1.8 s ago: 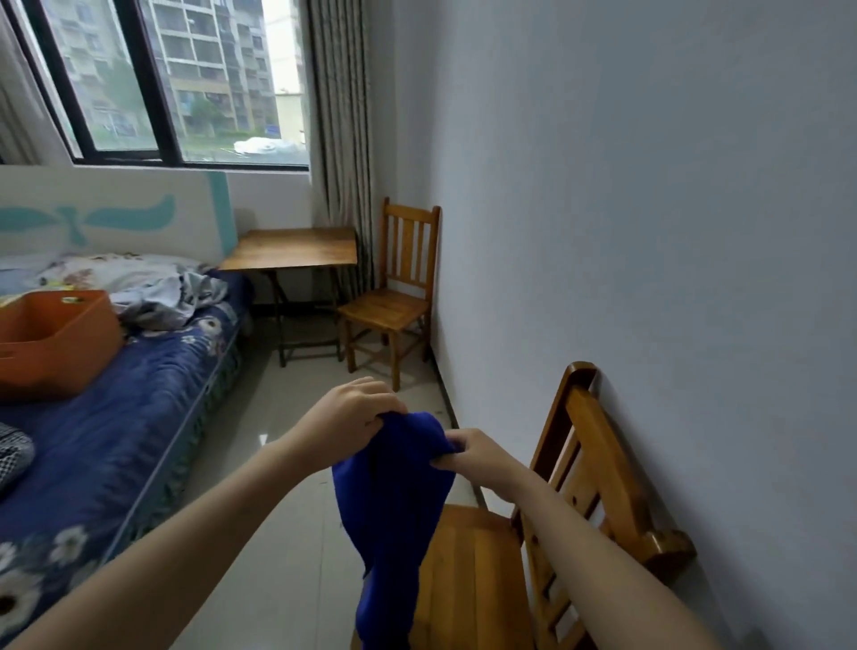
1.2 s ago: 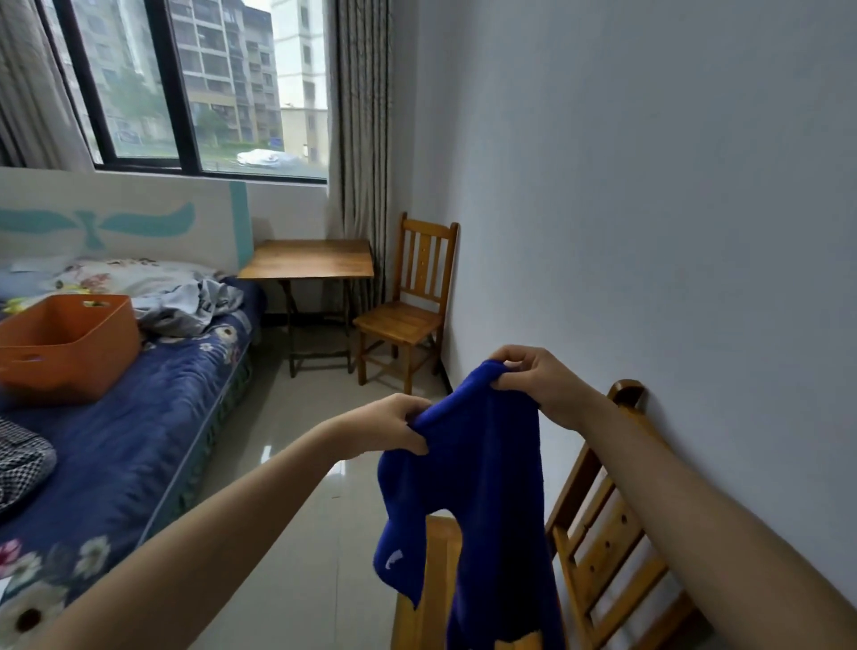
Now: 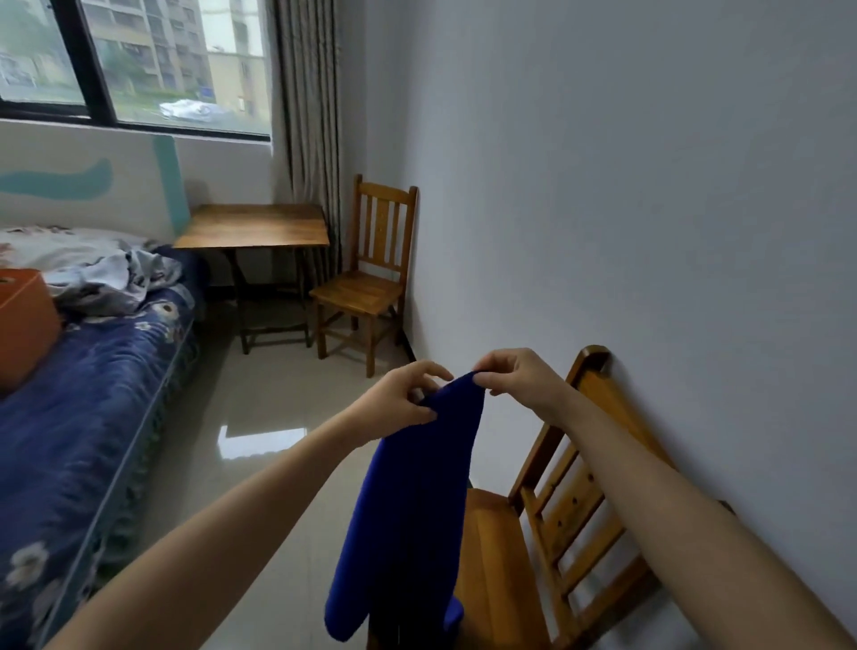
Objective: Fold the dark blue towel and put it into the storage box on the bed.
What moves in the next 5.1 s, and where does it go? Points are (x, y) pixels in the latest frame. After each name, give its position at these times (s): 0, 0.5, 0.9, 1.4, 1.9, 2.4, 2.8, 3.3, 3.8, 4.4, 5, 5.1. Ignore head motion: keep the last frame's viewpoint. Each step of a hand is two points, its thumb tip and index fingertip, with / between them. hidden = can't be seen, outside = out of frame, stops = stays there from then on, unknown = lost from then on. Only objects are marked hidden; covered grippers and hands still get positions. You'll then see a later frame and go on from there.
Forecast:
dark blue towel: (412, 516) (435, 476) (444, 448) (462, 348) (478, 423) (466, 569) (473, 575) (457, 557) (444, 564) (440, 566) (444, 557) (445, 569)
left hand: (430, 412)/(453, 385) (373, 428)/(381, 423) (363, 374)/(366, 370) (376, 248)/(370, 223) (372, 375)/(374, 358) (370, 571)/(374, 564) (377, 598)/(380, 588) (385, 548)/(392, 544) (383, 517)/(371, 508) (384, 513)/(384, 501) (388, 501)/(379, 493) (390, 534)/(385, 523)
right hand: (471, 375)/(464, 380) (539, 342)/(528, 348) (567, 329)/(560, 331) (613, 247)/(612, 243) (608, 367)/(602, 363) (578, 562)/(573, 559) (570, 568)/(565, 568) (536, 562)/(531, 561) (495, 516)/(503, 506) (468, 536)/(474, 536) (487, 511)/(496, 497) (485, 543)/(495, 528)

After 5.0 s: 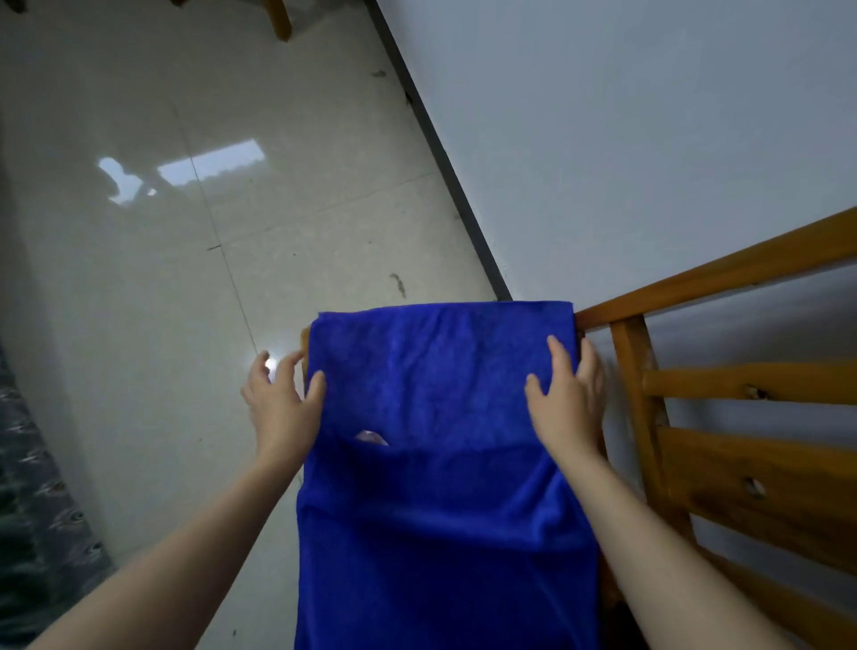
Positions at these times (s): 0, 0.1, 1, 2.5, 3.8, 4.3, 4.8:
dark blue towel: (445, 482) (447, 489) (436, 499) (444, 442) (429, 403) (435, 377) (431, 378)
left hand: (317, 373)/(300, 351) (335, 431)/(324, 402) (268, 394)/(282, 397) (318, 598)/(308, 588) (279, 350)/(274, 359) (318, 302)/(288, 291) (307, 423)/(293, 389)
right hand: (532, 370)/(552, 333) (525, 428)/(544, 391) (595, 395)/(603, 404) (564, 600)/(578, 592) (601, 378)/(607, 380) (568, 349)/(591, 337) (541, 421)/(577, 413)

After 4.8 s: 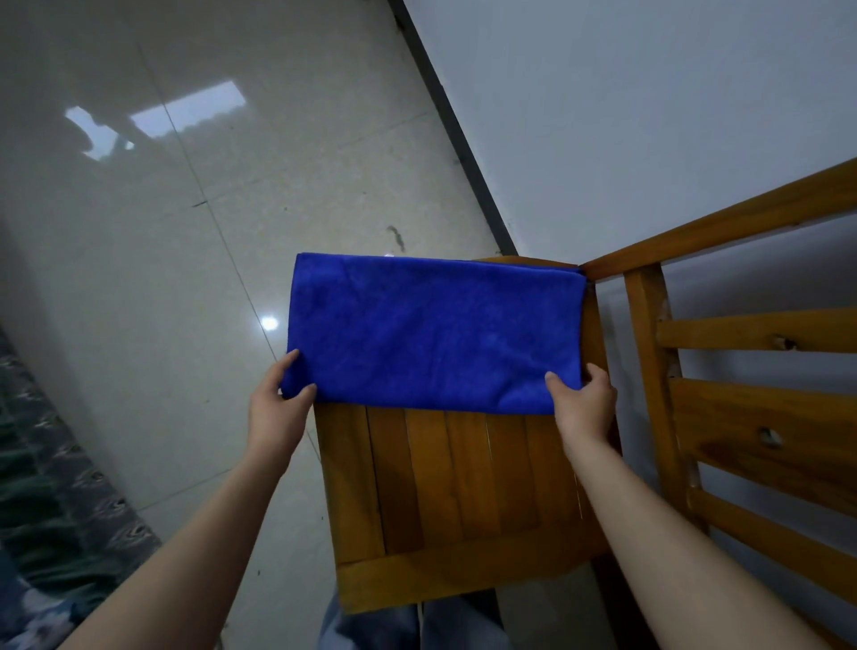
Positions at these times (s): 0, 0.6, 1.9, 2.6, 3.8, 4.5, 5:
dark blue towel: (435, 334) (426, 383) (384, 378) (412, 528) hidden hidden hidden
left hand: (311, 382)/(293, 349) (365, 465)/(344, 413) (372, 406)/(343, 356) outside/(382, 579) unknown
right hand: (548, 373)/(584, 364) (508, 379)/(522, 375) (382, 400)/(400, 340) (466, 636)/(447, 561) unknown

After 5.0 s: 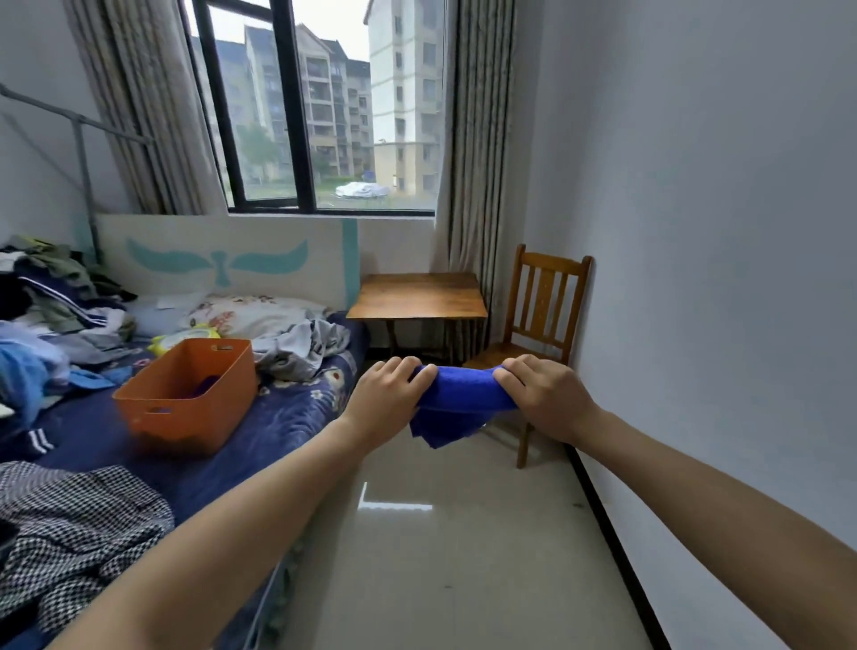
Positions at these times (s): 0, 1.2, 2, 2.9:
dark blue towel: (459, 399) (372, 330) (318, 327) (209, 321)
left hand: (408, 401)/(421, 374) (349, 345)/(352, 327) (304, 333)/(298, 326) (191, 320)/(190, 321)
right hand: (501, 389)/(498, 373) (399, 328)/(390, 319) (327, 316)/(315, 316) (224, 312)/(207, 314)

